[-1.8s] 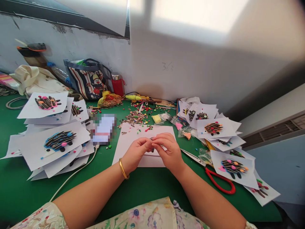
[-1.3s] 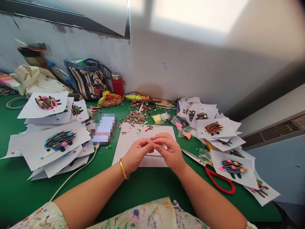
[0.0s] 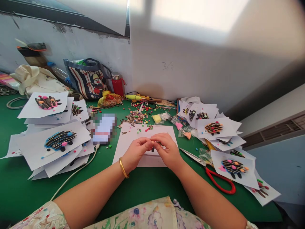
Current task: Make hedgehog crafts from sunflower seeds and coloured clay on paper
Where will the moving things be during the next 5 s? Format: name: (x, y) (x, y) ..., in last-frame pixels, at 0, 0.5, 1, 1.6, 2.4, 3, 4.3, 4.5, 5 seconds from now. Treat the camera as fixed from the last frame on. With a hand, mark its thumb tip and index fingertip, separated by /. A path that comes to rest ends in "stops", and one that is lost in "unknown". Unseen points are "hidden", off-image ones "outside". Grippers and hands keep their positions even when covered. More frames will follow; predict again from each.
right hand: (154, 144)/(150, 141) (155, 143)/(153, 144) (154, 145)/(148, 141) (153, 145)/(153, 145) (153, 146)/(153, 143) (158, 142)/(156, 142) (156, 143)/(151, 140) (154, 145)/(147, 141) (154, 144)/(150, 144)

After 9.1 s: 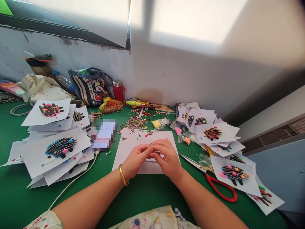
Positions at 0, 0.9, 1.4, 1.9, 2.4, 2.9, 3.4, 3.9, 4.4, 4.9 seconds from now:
small peach clay ball: hidden hidden hidden hidden hidden hidden (135, 158) (136, 158) (135, 161) (136, 168)
left hand: (154, 147)/(155, 153) (120, 132)/(138, 128) (127, 134)/(145, 133) (124, 134)/(141, 131) (129, 135)/(147, 134) (127, 134)/(144, 132) (127, 134)/(145, 133) (129, 135)/(146, 134) (131, 135)/(148, 135) (135, 137)/(151, 138)
right hand: (152, 153)/(149, 149) (132, 193)/(130, 157) (133, 186)/(134, 152) (134, 186)/(132, 155) (135, 178)/(135, 150) (136, 179)/(133, 155) (136, 176)/(133, 156) (136, 175)/(134, 156) (136, 172)/(133, 159) (137, 169)/(137, 168)

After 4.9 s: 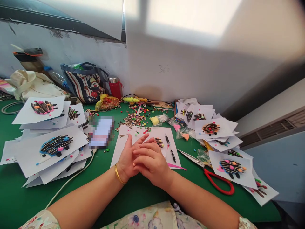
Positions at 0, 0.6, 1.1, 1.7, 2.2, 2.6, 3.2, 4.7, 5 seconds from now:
left hand: (133, 134)/(148, 135) (131, 132)/(147, 133) (151, 148)/(151, 149) (150, 151)/(151, 152) (150, 151)/(150, 151) (149, 152)/(150, 152) (149, 152)/(149, 152) (147, 142)/(146, 146) (146, 141)/(147, 142)
right hand: (134, 166)/(134, 165) (146, 154)/(144, 154) (160, 142)/(158, 143) (158, 147)/(156, 147) (157, 148)/(157, 148) (157, 149)/(156, 147) (157, 148)/(157, 148) (175, 126)/(178, 125) (170, 129)/(169, 124)

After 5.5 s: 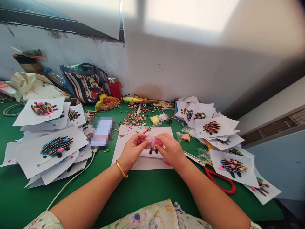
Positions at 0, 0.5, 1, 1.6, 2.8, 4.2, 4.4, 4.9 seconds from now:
small bag of pink clay: (153, 141) (154, 144) (156, 143) (159, 150) (159, 155) (172, 125) stops
small bag of peach clay: (185, 137) (185, 137) (185, 137) (185, 137) (185, 137) (157, 143) (155, 144) (155, 146)
left hand: (150, 142)/(146, 138) (149, 140)/(146, 143) (151, 143)/(148, 144) (153, 148)/(153, 147) (153, 149)/(152, 150) (152, 144)/(149, 143) (153, 147)/(151, 141) (151, 144)/(149, 146)
right hand: (157, 144)/(154, 139) (155, 146)/(153, 141) (158, 144)/(154, 139) (158, 143)/(158, 146) (160, 146)/(162, 149) (155, 148)/(155, 142) (157, 147)/(155, 144) (155, 150)/(154, 141)

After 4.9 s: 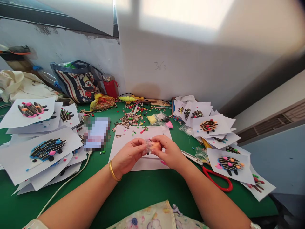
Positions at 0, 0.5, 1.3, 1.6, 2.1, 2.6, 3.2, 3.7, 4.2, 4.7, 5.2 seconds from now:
left hand: (147, 145)/(145, 146) (147, 146)/(148, 143) (150, 147)/(149, 147) (149, 145)/(148, 144) (150, 144)/(150, 147) (152, 150)/(150, 151) (151, 146)/(146, 148) (148, 143)/(145, 145) (148, 145)/(149, 146) (150, 147)/(152, 144) (148, 148)/(152, 147)
right hand: (152, 151)/(151, 141) (153, 148)/(151, 141) (157, 142)/(153, 141) (155, 144)/(150, 141) (155, 144)/(153, 148) (151, 149)/(153, 150) (150, 152)/(151, 149) (154, 150)/(150, 151) (154, 143)/(152, 142) (154, 145)/(154, 144) (154, 145)/(155, 141)

